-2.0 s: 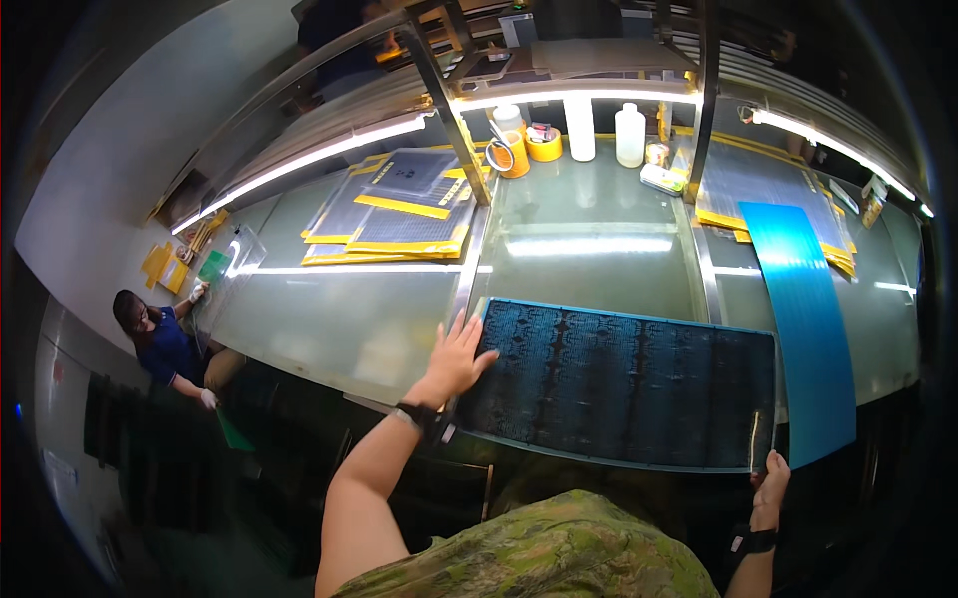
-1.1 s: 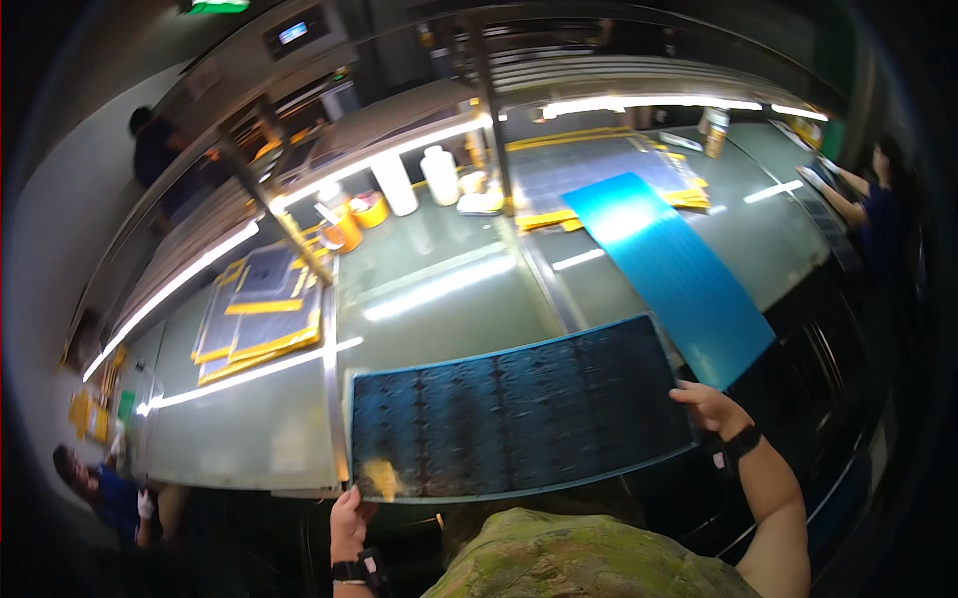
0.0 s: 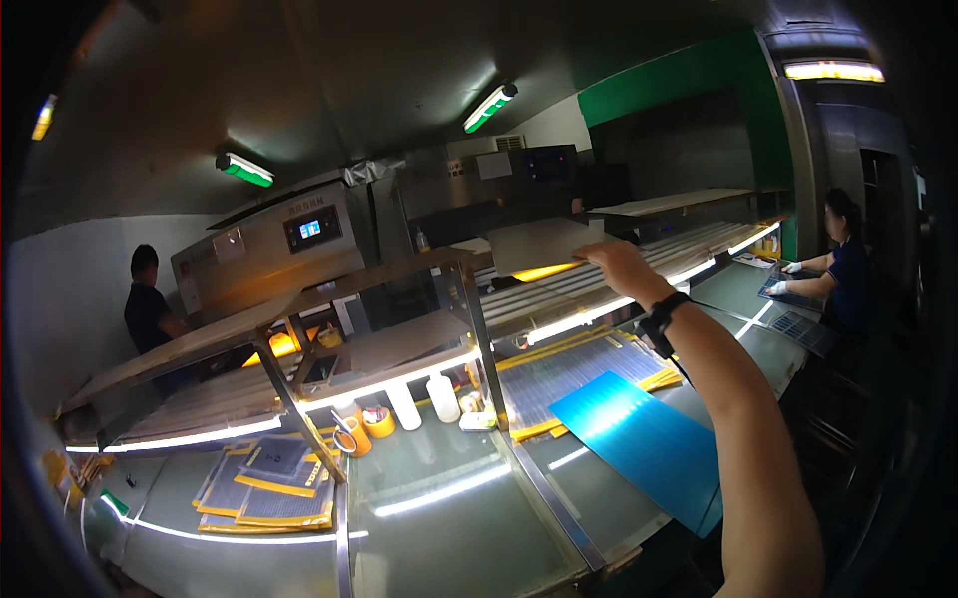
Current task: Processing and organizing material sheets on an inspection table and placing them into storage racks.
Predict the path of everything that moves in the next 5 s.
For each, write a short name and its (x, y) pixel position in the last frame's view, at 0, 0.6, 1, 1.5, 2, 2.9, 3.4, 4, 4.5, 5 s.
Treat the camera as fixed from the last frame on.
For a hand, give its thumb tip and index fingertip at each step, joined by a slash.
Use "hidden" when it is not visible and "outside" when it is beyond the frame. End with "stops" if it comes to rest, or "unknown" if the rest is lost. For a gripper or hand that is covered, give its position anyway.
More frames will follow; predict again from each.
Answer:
long dark circuit-patterned panel: (542, 244) (575, 236) (575, 236) (575, 236) hidden hidden hidden hidden hidden hidden
long narrow blue sheet: (644, 441) (644, 441) (654, 447) (608, 496) (608, 497) hidden hidden hidden hidden hidden
right hand: (598, 253)/(576, 246) (705, 342)/(709, 316) (739, 474)/(738, 475) (710, 545)/(692, 551) (652, 534)/(648, 533) unknown

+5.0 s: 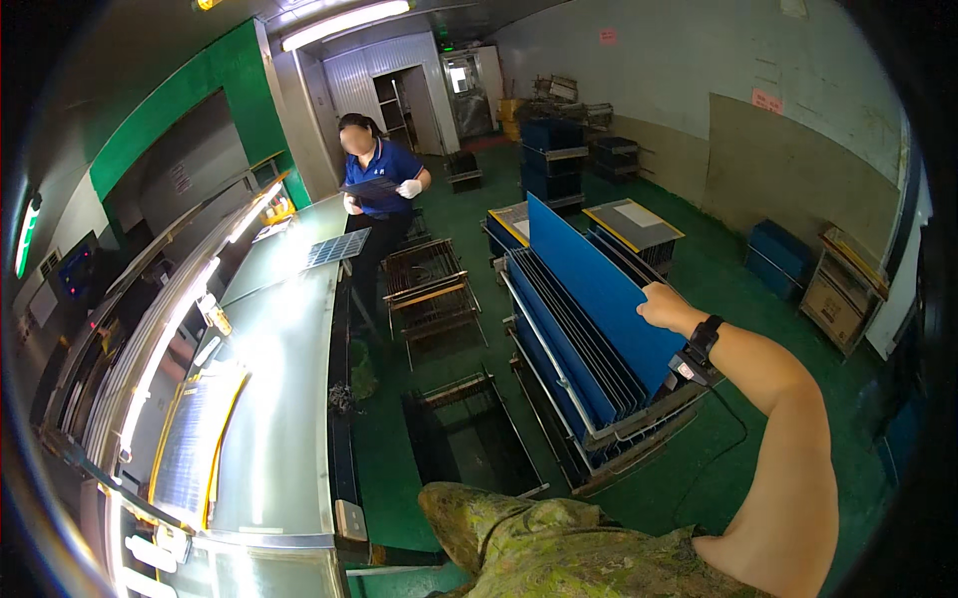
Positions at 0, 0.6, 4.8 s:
right hand: (642, 307)/(643, 302) (646, 309)/(647, 305) (391, 505)/(384, 490)

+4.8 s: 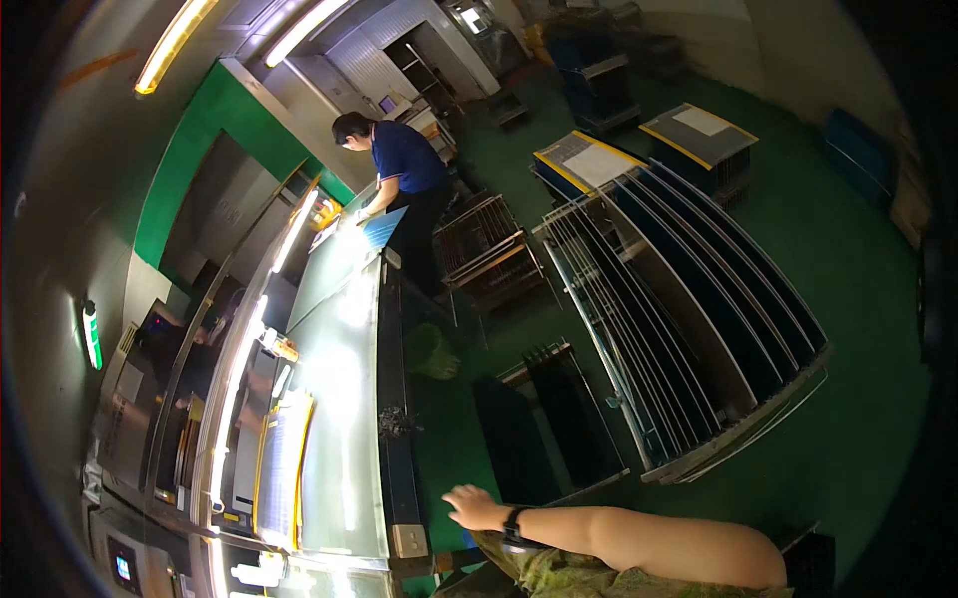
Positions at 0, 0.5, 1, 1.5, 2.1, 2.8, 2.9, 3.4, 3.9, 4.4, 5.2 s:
right hand: (450, 519)/(446, 503) (492, 530)/(482, 510) (511, 486)/(514, 464) (535, 466)/(534, 444) (536, 478)/(540, 471) (545, 498)/(547, 500) (561, 495)/(564, 490) (616, 476)/(619, 470) (485, 443)/(485, 445) (393, 566)/(371, 561) (411, 564)/(380, 570)

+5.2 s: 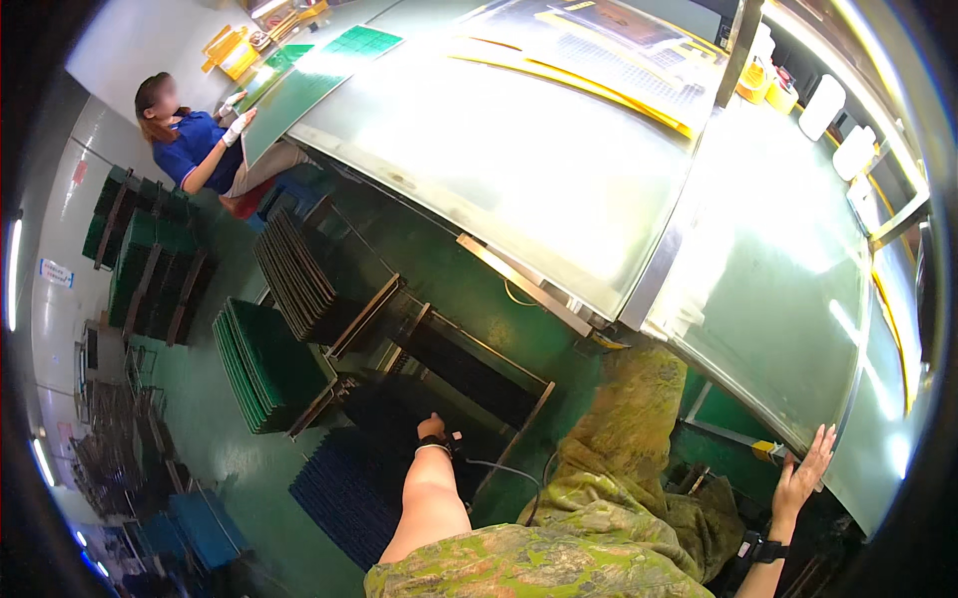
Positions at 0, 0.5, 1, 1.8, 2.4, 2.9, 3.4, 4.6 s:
wide blue sheet: (401, 426) (372, 440) (253, 378) (731, 272) (756, 299) stops
left hand: (440, 423)/(437, 422) (358, 442)/(358, 441) (308, 510)/(302, 486) (701, 391)/(701, 402) (715, 428)/(706, 428) (619, 296)/(607, 260) (584, 274)/(581, 227) (599, 264)/(604, 221)
right hand: (800, 455)/(826, 426) (799, 443)/(826, 420) (792, 443)/(820, 417) (792, 483)/(821, 463) (816, 504)/(838, 494) (840, 456)/(855, 449) (837, 450)/(853, 448) (842, 445)/(854, 439)

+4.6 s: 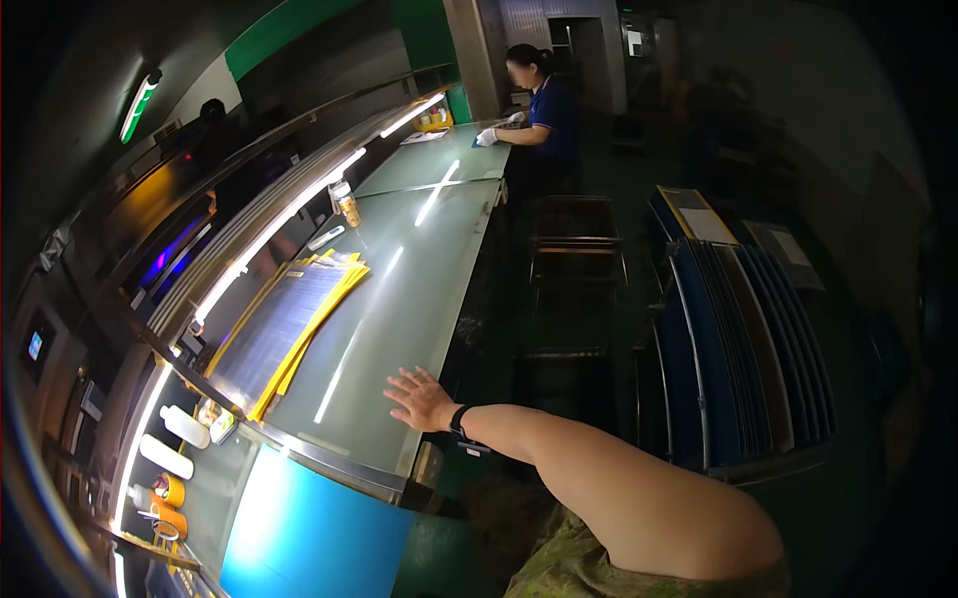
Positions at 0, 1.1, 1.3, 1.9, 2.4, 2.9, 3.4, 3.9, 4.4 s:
blue grid-patterned panel: hidden hidden hidden hidden hidden hidden (197, 277) (211, 283) (365, 346)
right hand: (395, 413)/(388, 389) (397, 410)/(390, 388) (397, 411)/(390, 389) (394, 411)/(387, 390) (396, 402)/(388, 384) (403, 405)/(394, 386) (278, 295)/(288, 315) (238, 286)/(235, 283) (481, 354)/(476, 354)

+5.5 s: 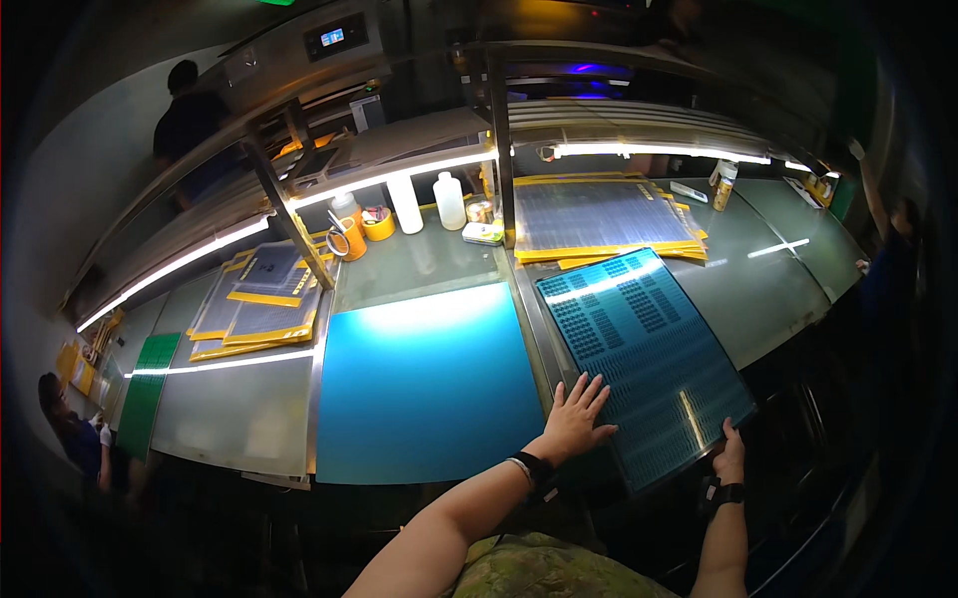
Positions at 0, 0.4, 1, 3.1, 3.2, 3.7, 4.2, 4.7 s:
blue grid-patterned panel: (644, 359) (648, 369) (676, 366) (681, 450) (681, 450) (681, 450) (681, 450) (642, 352)
wide blue-teal sheet: hidden hidden hidden (561, 347) (539, 351) (421, 395) stops
transparent grid-patterned film: (644, 359) (648, 369) (675, 366) (681, 450) (681, 450) (638, 351) (642, 340) (659, 312)
left hand: (615, 429)/(609, 385) (613, 436)/(608, 393) (587, 434)/(590, 377) (397, 379)/(416, 382) (373, 381)/(390, 384) (287, 403)/(298, 410) (301, 380)/(283, 368) (602, 430)/(597, 372)
right hand: (731, 416)/(722, 417) (714, 434)/(703, 431) (666, 510)/(668, 509) (579, 475)/(573, 472) (570, 479)/(562, 477) (626, 487)/(642, 462) (696, 414)/(691, 421) (737, 343)/(734, 338)

